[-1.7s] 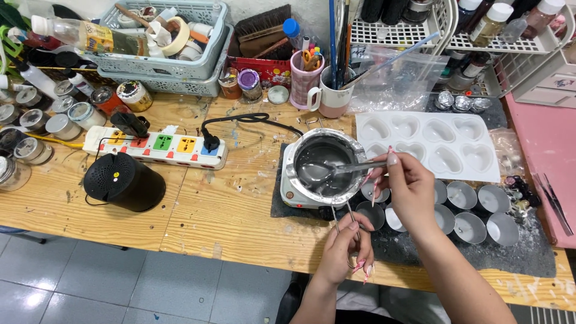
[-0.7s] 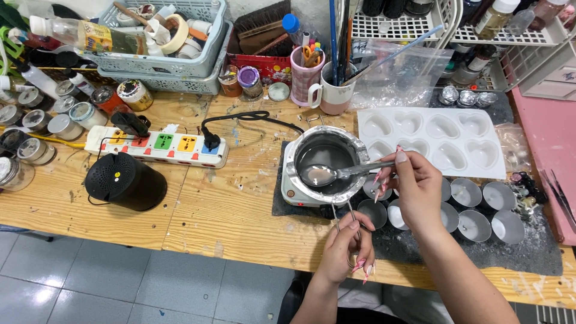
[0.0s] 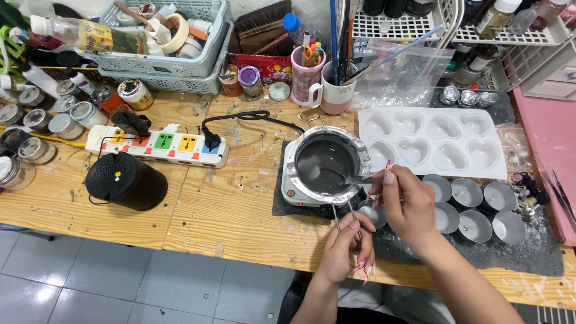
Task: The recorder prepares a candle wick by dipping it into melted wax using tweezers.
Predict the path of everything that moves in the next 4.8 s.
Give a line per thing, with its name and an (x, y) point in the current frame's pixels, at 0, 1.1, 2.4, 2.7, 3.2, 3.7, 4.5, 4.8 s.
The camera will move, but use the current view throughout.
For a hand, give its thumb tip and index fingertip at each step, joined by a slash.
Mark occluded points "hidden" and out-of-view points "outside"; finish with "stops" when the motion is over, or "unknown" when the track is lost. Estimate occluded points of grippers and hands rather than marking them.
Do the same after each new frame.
right hand: (384, 176)/(375, 176) (390, 198)/(382, 196) (400, 174)/(383, 177) (389, 182)/(379, 179) (396, 176)/(381, 177) (409, 175)/(392, 176) (402, 185)/(391, 178) (402, 175)/(387, 177)

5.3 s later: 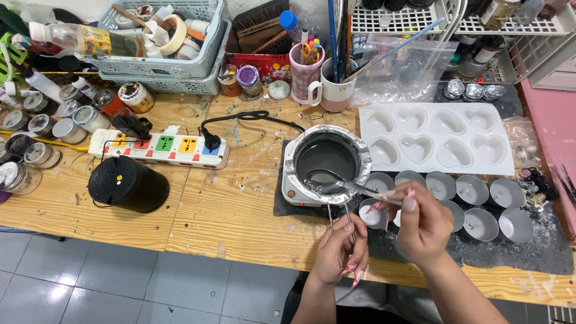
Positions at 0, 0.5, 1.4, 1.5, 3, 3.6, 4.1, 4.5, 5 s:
metal spoon: (356, 187) (348, 199) (357, 186) (357, 184) outside (538, 187) (349, 166) (348, 171) (357, 159)
left hand: (348, 223)/(362, 234) (347, 222)/(362, 232) (349, 223)/(362, 234) (348, 223)/(362, 234) (355, 217)/(369, 219) (358, 219)/(372, 221) (352, 222)/(369, 224) (350, 223)/(367, 229) (348, 223)/(365, 230)
right hand: (412, 194)/(395, 189) (386, 221)/(378, 215) (406, 185)/(390, 187) (411, 177)/(394, 180) outside outside (367, 185)/(361, 172) (384, 164)/(370, 168) (405, 153)/(387, 156)

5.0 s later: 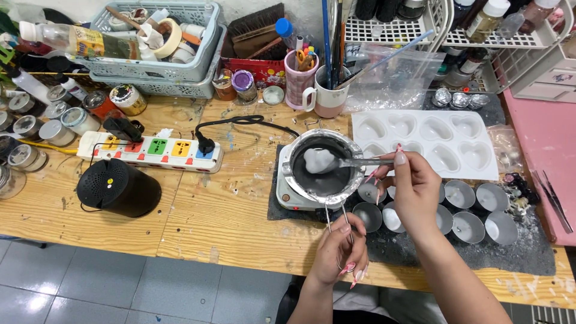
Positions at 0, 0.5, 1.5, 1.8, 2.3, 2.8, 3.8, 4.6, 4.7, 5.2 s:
metal tweezers: (553, 200) (553, 200) (536, 204) (451, 219) (389, 200) (364, 199) (366, 215) (455, 212) (542, 222) (564, 229)
left hand: (344, 225)/(361, 232) (344, 224)/(359, 230) (344, 223)/(360, 230) (347, 226)/(362, 231) (349, 225)/(364, 232) (349, 225)/(366, 231) (348, 224)/(368, 218) (345, 223)/(365, 226) stops
right hand: (400, 156)/(383, 159) (446, 179)/(445, 168) (539, 219)/(534, 209) (463, 234)/(454, 215) (393, 207)/(393, 201) (371, 204)/(373, 199) (359, 210)/(364, 205) (451, 207)/(466, 197) (535, 213)/(554, 211) (566, 229)/outside

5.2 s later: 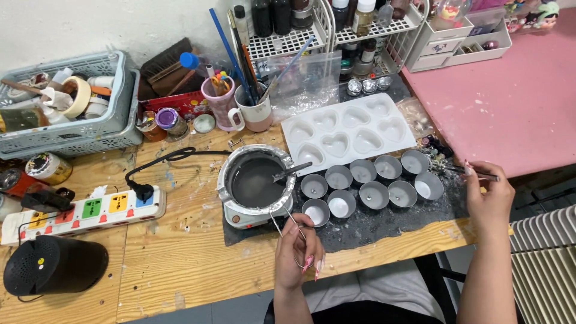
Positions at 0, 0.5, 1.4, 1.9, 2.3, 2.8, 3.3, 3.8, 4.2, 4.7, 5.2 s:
metal spoon: (288, 172) (288, 172) (288, 172) (268, 173) (278, 188) (274, 179) (278, 176) (274, 181) (273, 173) (278, 197) (284, 189)
metal tweezers: (468, 172) (489, 154) (431, 158) stops
right hand: (471, 171)/(478, 168) (490, 161)/(492, 155) (314, 188)/(305, 160) (293, 183)/(279, 173) (303, 172)/(294, 177) (309, 157)/(299, 162) (292, 174)/(287, 173) (306, 160)/(295, 165) (293, 172)/(287, 167) (307, 203)/(294, 195) (303, 183)/(296, 182)

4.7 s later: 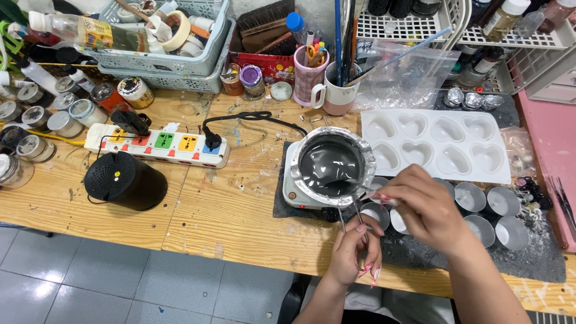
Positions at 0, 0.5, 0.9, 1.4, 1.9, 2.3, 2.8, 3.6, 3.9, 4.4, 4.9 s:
metal spoon: (358, 187) (364, 181) (358, 168) (363, 153) (359, 177) (368, 167) (356, 176) (366, 157) (348, 152) (324, 141) (307, 159)
left hand: (359, 225)/(378, 233) (361, 225)/(379, 233) (358, 225)/(377, 232) (348, 226)/(367, 235) (348, 226)/(368, 236) (348, 227)/(368, 237) (348, 226)/(368, 237) (335, 217)/(363, 231) (328, 216)/(355, 229) (319, 212)/(342, 232) (311, 212)/(329, 240)
right hand: (389, 204)/(380, 192) (389, 181)/(380, 178) (403, 162)/(386, 163) (395, 166)/(391, 162) (380, 196)/(372, 181) (390, 187)/(381, 172) (394, 167)/(378, 171) (388, 166)/(387, 157) (352, 151)/(354, 144) (325, 129)/(324, 120) (309, 152)/(308, 144)

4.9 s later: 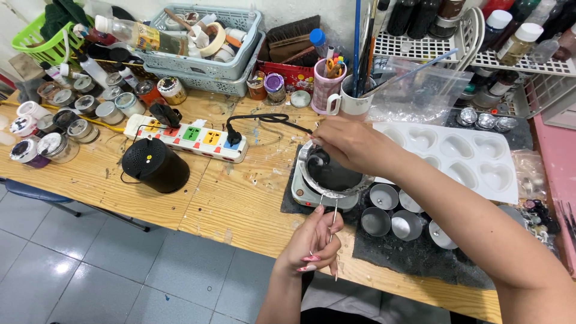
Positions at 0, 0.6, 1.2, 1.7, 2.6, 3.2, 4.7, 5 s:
metal spoon: (317, 151) (334, 167) (349, 161) (326, 148) (337, 181) (351, 157) (358, 179) (349, 183)
left hand: (317, 204)/(331, 231) (305, 202)/(323, 226) (309, 202)/(328, 228) (308, 199)/(317, 227) (303, 198)/(306, 225) (307, 200)/(314, 226) (316, 203)/(330, 230) (327, 208)/(347, 232)
right hand: (319, 145)/(319, 138) (360, 171)/(343, 166) (349, 148)/(357, 147) (326, 133)/(326, 126) (362, 187)/(352, 181) (385, 158)/(362, 155) (373, 192)/(378, 182) (357, 196)/(362, 188)

